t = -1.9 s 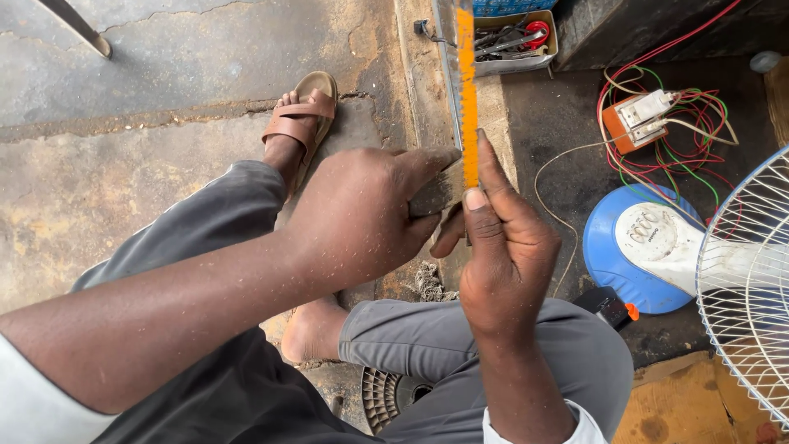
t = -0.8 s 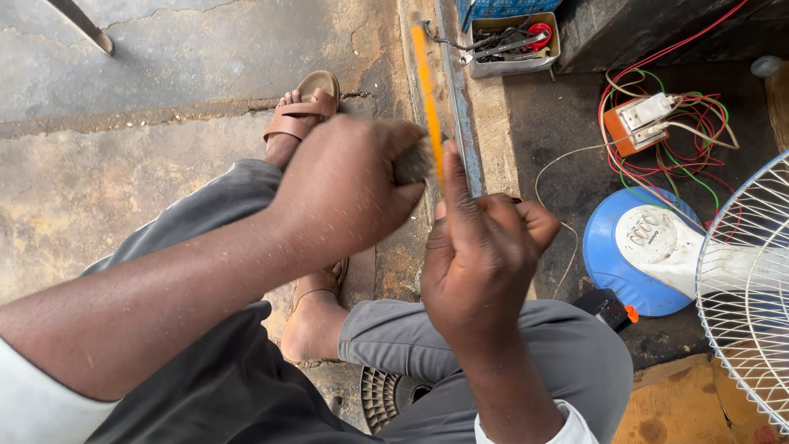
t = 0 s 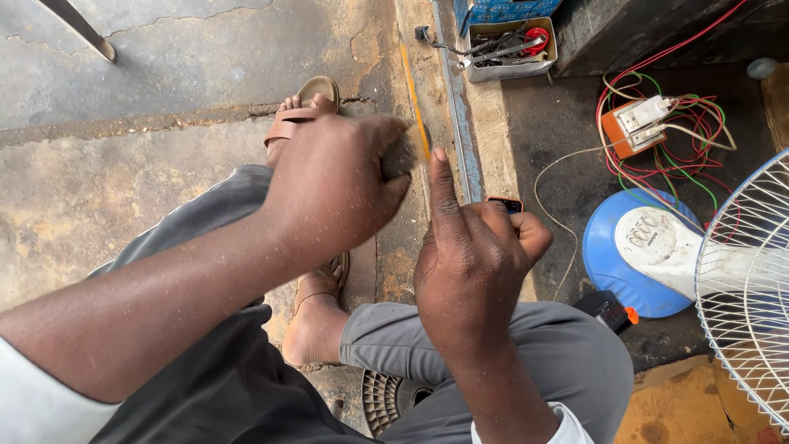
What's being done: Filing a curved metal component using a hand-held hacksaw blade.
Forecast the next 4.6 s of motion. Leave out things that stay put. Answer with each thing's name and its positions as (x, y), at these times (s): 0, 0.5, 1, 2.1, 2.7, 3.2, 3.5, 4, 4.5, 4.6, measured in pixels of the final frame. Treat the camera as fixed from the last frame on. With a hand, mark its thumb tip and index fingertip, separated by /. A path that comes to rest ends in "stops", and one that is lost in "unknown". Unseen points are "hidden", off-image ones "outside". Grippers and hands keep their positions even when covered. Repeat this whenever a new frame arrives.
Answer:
orange hacksaw blade: (415, 106) (414, 108) (419, 111) (419, 103) (408, 108) (422, 111) (424, 116) (424, 118) (418, 118) (431, 112)
curved gray metal brake shoe: (402, 152) (394, 146) (399, 159) (409, 165) (400, 156) (404, 171) (405, 166) (405, 177) (401, 166) (411, 177)
left hand: (399, 177)/(398, 136) (390, 169)/(382, 155) (397, 179)/(397, 144) (399, 183)/(387, 179) (399, 182)/(381, 165) (401, 193)/(390, 184) (396, 185)/(381, 182) (396, 193)/(388, 189) (396, 189)/(389, 175) (398, 194)/(396, 177)

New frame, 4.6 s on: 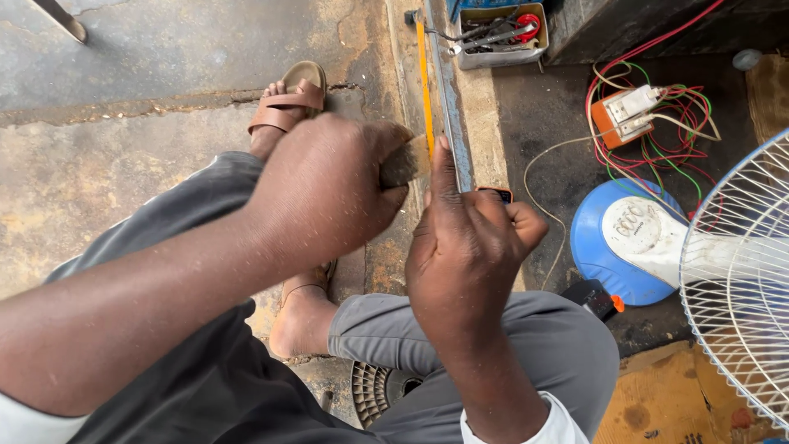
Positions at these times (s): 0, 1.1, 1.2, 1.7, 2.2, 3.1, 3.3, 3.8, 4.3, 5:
curved gray metal brake shoe: (404, 162) (402, 156) (394, 141) (400, 150) (397, 145) (391, 149) (393, 153) (403, 165) (396, 154) (394, 149)
left hand: (391, 179)/(388, 162) (387, 177)/(388, 145) (381, 167)/(375, 147) (388, 173)/(386, 146) (384, 171)/(387, 139) (385, 173)/(387, 141) (381, 177)/(380, 149) (388, 188)/(399, 151) (386, 179)/(400, 134) (388, 174)/(394, 133)

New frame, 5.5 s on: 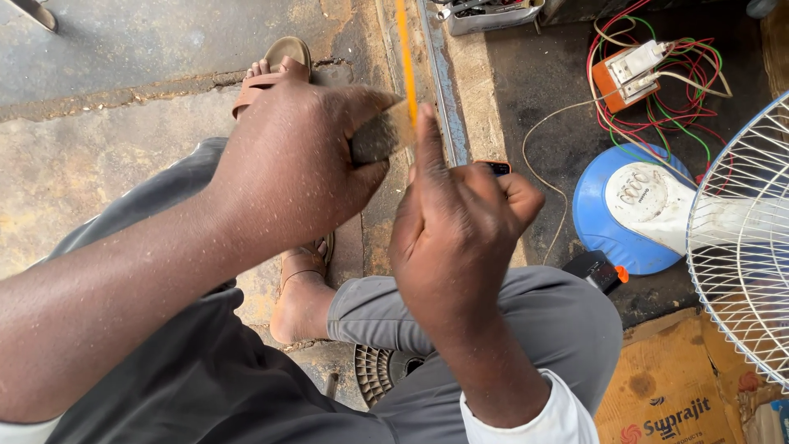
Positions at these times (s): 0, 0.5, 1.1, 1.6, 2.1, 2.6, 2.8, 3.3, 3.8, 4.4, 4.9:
orange hacksaw blade: (408, 67) (408, 67) (397, 69) (406, 51) (379, 55) (362, 75) (372, 83) (340, 93) (381, 90) (374, 106) (390, 89)
curved gray metal brake shoe: (381, 134) (381, 131) (377, 136) (381, 133) (371, 108) (356, 112) (352, 144) (331, 128) (346, 157) (336, 138) (354, 152)
left hand: (363, 162)/(383, 107) (369, 157)/(379, 105) (373, 158)/(377, 114) (366, 158)/(382, 114) (370, 140)/(370, 89) (350, 139)/(350, 100) (338, 169)/(348, 110) (338, 155)/(330, 102) (342, 182)/(360, 130) (341, 172)/(350, 113) (363, 179)/(370, 124)
right hand: (411, 176)/(426, 113) (409, 174)/(425, 113) (405, 177)/(417, 115) (411, 172)/(423, 106) (395, 179)/(406, 116) (385, 186)/(392, 125) (378, 170)/(385, 110) (346, 187)/(358, 129) (375, 178)/(392, 120) (366, 178)/(385, 120) (382, 161)/(395, 110)

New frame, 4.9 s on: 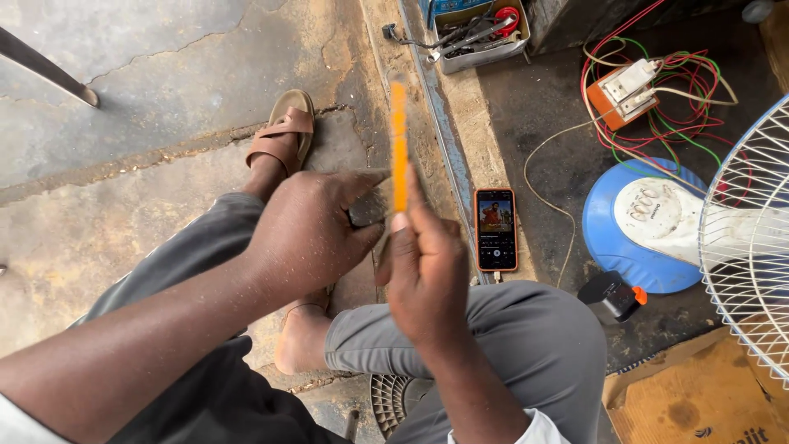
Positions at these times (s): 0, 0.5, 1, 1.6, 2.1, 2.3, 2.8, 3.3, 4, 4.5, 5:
orange hacksaw blade: (399, 148) (403, 152) (405, 147) (391, 156) (400, 150) (383, 155) (379, 153) (366, 160) (364, 159) (383, 152) (381, 155)
curved gray metal brake shoe: (371, 205) (373, 205) (374, 205) (366, 193) (375, 205) (357, 183) (356, 183) (344, 151) (341, 142) (363, 174) (362, 161)
left hand: (382, 229)/(384, 177) (380, 229)/(389, 176) (380, 232)/(387, 176) (368, 217)/(378, 166) (375, 227)/(385, 172) (360, 210)/(369, 155) (361, 209)/(361, 164) (351, 181)/(345, 152) (354, 171)/(349, 146) (375, 203)/(371, 180) (376, 189)/(375, 170)
right hand: (397, 214)/(406, 165) (402, 217)/(407, 169) (403, 213)/(409, 167) (397, 222)/(400, 175) (398, 221)/(404, 170) (391, 232)/(401, 179) (391, 234)/(396, 174) (386, 240)/(389, 181) (385, 243)/(388, 184) (400, 233)/(405, 177) (399, 242)/(403, 177)

